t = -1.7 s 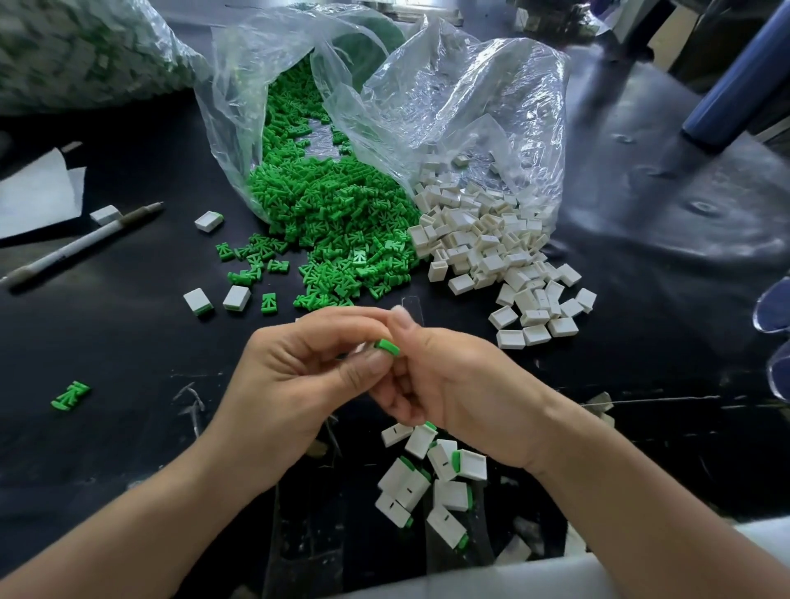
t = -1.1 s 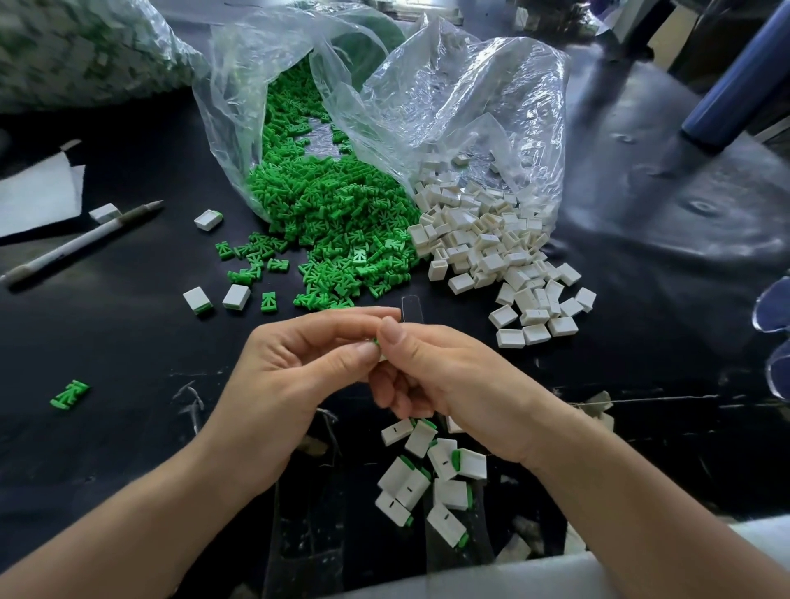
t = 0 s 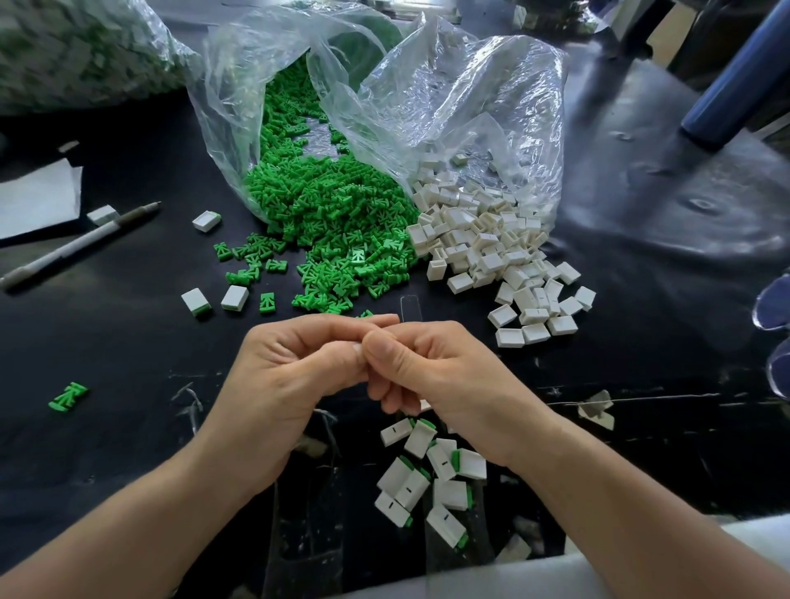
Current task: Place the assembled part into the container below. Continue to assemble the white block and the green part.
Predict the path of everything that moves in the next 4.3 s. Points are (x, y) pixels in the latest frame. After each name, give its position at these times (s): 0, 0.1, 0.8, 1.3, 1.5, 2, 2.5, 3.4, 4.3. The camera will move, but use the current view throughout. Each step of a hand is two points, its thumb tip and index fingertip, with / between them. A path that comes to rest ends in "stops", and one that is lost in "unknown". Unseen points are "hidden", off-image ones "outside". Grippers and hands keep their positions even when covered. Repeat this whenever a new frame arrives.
white block with green insert: (364, 352) (364, 352) (347, 467) stops
white plastic block: (459, 283) (459, 283) (458, 284) (421, 295) (363, 338) (379, 366) (378, 364) (362, 348) (363, 349)
green plastic clip: hidden hidden (361, 323) (361, 323) (361, 323) (361, 323) (397, 315) (376, 335) (376, 345)
left hand: (371, 360)/(401, 346) (373, 355)/(404, 342) (410, 387)/(432, 372) (399, 384)/(405, 309) (395, 383)/(411, 324) (383, 365)/(399, 349) (394, 383)/(396, 363) (381, 359)/(390, 346) (380, 356)/(391, 349)
right hand: (366, 337)/(357, 380) (367, 333)/(359, 379) (458, 282)/(451, 253) (409, 293)/(424, 290) (358, 337)/(386, 334) (375, 325)/(345, 287) (383, 315)/(400, 311) (376, 335)/(370, 320) (373, 341)/(391, 364)

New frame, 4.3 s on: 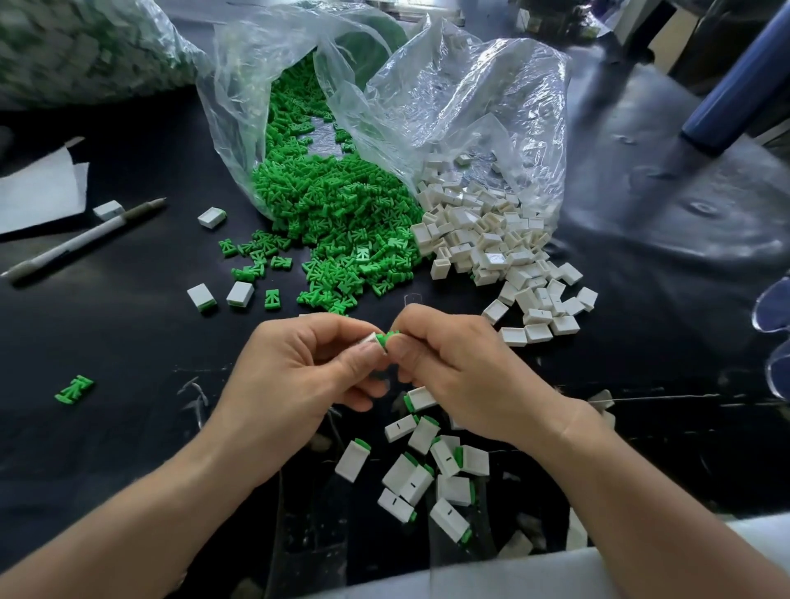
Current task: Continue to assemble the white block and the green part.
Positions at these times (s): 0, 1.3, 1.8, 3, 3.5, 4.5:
white plastic block: (370, 345) (375, 348) (374, 343) (371, 350) (370, 349) (431, 424)
left hand: (386, 352)/(398, 345) (394, 356)/(414, 333) (400, 355)/(421, 334) (394, 367)/(406, 343) (388, 362)/(404, 339) (437, 420)/(454, 386)
right hand: (379, 338)/(396, 361) (387, 318)/(361, 397) (383, 312)/(341, 362) (372, 325)/(363, 368) (375, 324)/(344, 355) (451, 286)/(437, 251)

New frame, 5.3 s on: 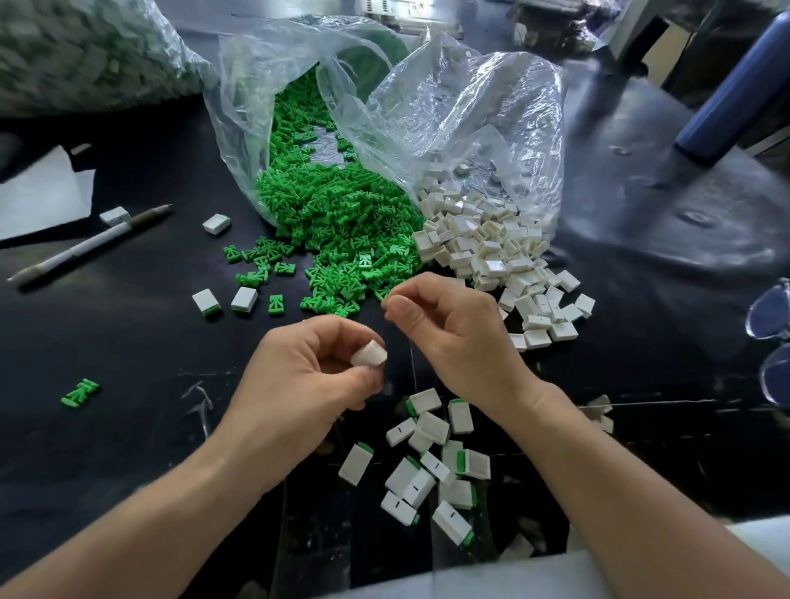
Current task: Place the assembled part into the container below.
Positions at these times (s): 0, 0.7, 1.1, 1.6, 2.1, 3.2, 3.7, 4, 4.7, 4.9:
white plastic block: (369, 356) (380, 375) (379, 372) (378, 355) (378, 346) (384, 361) (384, 359) (389, 348) (382, 352) (382, 351)
green plastic clip: hidden hidden (397, 322) (412, 314) (404, 327) (395, 361) (394, 356) (404, 346) (386, 348) (386, 346)
left hand: (386, 373)/(390, 362) (397, 388)/(404, 365) (397, 386)/(404, 363) (391, 369)/(397, 351) (394, 362)/(396, 344) (401, 378)/(402, 374) (401, 378)/(405, 367) (397, 369)/(410, 351) (400, 367)/(423, 339) (402, 364)/(418, 328)
right hand: (383, 301)/(376, 306) (388, 305)/(335, 242) (419, 321)/(392, 312) (410, 320)/(405, 292) (405, 333)/(399, 316) (395, 354)/(417, 371) (390, 357)/(408, 376) (421, 304)/(389, 369) (391, 324)/(344, 392) (385, 323)/(344, 383)

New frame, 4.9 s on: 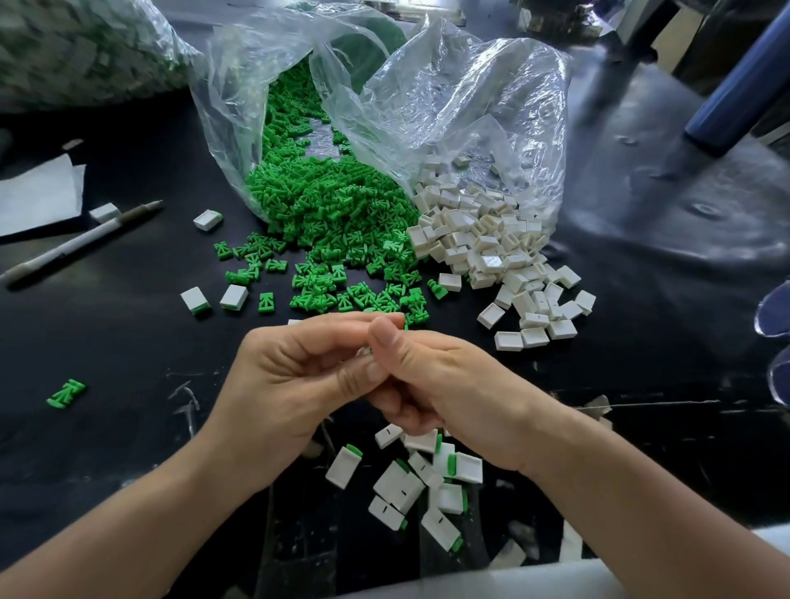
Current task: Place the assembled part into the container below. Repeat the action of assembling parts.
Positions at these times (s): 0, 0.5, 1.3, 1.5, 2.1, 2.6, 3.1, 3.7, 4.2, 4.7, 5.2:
white plastic block: (365, 353) (377, 359) (367, 355) (364, 355) (366, 353) (376, 400) (386, 451) stops
green plastic clip: (373, 347) (372, 343) hidden hidden hidden hidden (404, 455) stops
white plastic block: (449, 282) (449, 282) (449, 282) (449, 282) (449, 282) (449, 282) (459, 283) (380, 364) (379, 364) (370, 353) (370, 353)
green plastic clip: hidden hidden hidden hidden hidden hidden hidden hidden (426, 303) (429, 299) (383, 347)
left hand: (387, 367)/(406, 329) (379, 357)/(408, 323) (373, 362)/(405, 340) (370, 364)/(403, 344) (366, 355)/(405, 327) (425, 442)/(444, 390) (418, 410)/(437, 384) (392, 375)/(394, 355) (389, 379)/(382, 360) (381, 367)/(386, 340) (386, 365)/(386, 350)
right hand: (369, 325)/(330, 386) (373, 327)/(350, 387) (352, 334)/(358, 372) (351, 335)/(356, 368) (371, 324)/(346, 374) (445, 280)/(439, 250) (452, 279)/(451, 265) (367, 332)/(388, 343) (405, 306)/(426, 292) (413, 304)/(420, 296) (382, 339)/(388, 338)

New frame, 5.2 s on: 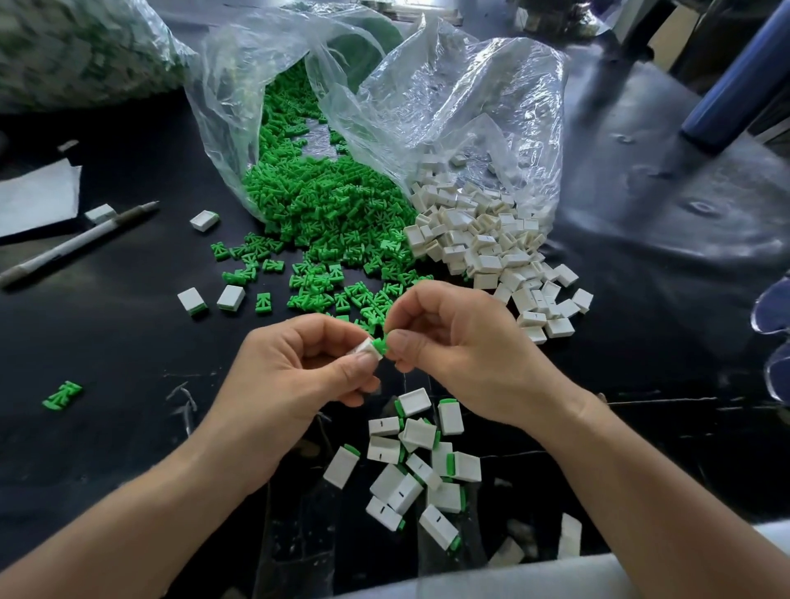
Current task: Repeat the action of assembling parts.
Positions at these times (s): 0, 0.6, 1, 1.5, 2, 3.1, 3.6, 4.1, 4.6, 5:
white plastic block: (365, 352) (366, 352) (370, 373) (366, 346) (360, 335) (368, 347) (369, 356) (359, 356) stops
green plastic clip: (380, 346) (378, 346) (382, 367) (383, 337) (377, 331) (373, 339) (365, 339) hidden hidden hidden
left hand: (384, 364)/(383, 349) (381, 363)/(391, 358) (391, 387)/(389, 393) (382, 372)/(388, 362) (380, 357)/(385, 333) (376, 360)/(398, 344) (370, 369)/(403, 331) (365, 370)/(394, 359) stops
right hand: (379, 339)/(385, 337) (376, 342)/(384, 361) (380, 363)/(397, 384) (368, 339)/(389, 371) (380, 297)/(324, 380) (366, 304)/(323, 389) (365, 317)/(334, 387) (356, 322)/(349, 388) (360, 336)/(351, 375) (353, 316)/(344, 381)

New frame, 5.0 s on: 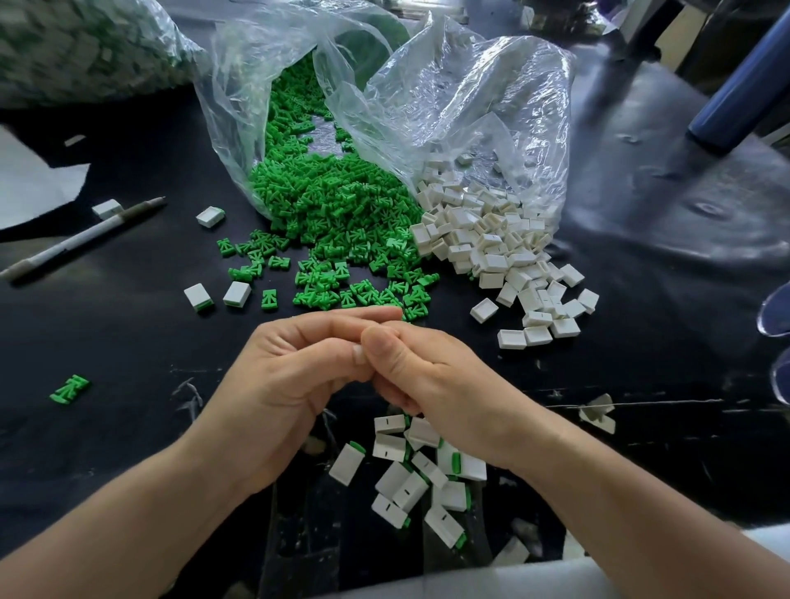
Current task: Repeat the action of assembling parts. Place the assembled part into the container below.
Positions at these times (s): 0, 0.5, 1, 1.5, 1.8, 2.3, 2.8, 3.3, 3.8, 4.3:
white plastic block: (363, 352) (386, 367) (423, 434) stops
green plastic clip: hidden (394, 350) (431, 420) stops
white plastic block: (484, 310) (484, 310) (490, 316) (393, 363) (381, 362) (376, 367) (370, 357) (379, 351) (385, 353) (374, 348)
green plastic clip: hidden (402, 329) (402, 329) (402, 329) (402, 329) (399, 332) (422, 312) (393, 330) (386, 344) (414, 313)
left hand: (371, 369)/(399, 354) (409, 374)/(405, 344) (408, 395)/(413, 381) (402, 399)/(418, 329) (402, 383)/(395, 361) (389, 384)/(384, 363) (390, 378)/(392, 353) (394, 374)/(401, 344) (390, 370)/(402, 346) (381, 358)/(387, 343)
right hand: (362, 314)/(351, 378) (471, 282)/(463, 276) (471, 307)/(479, 305) (377, 357)/(396, 349) (405, 307)/(416, 318) (390, 332)/(397, 320) (405, 319)/(412, 311) (390, 328)/(387, 317) (381, 342)/(377, 339) (402, 318)/(393, 314)

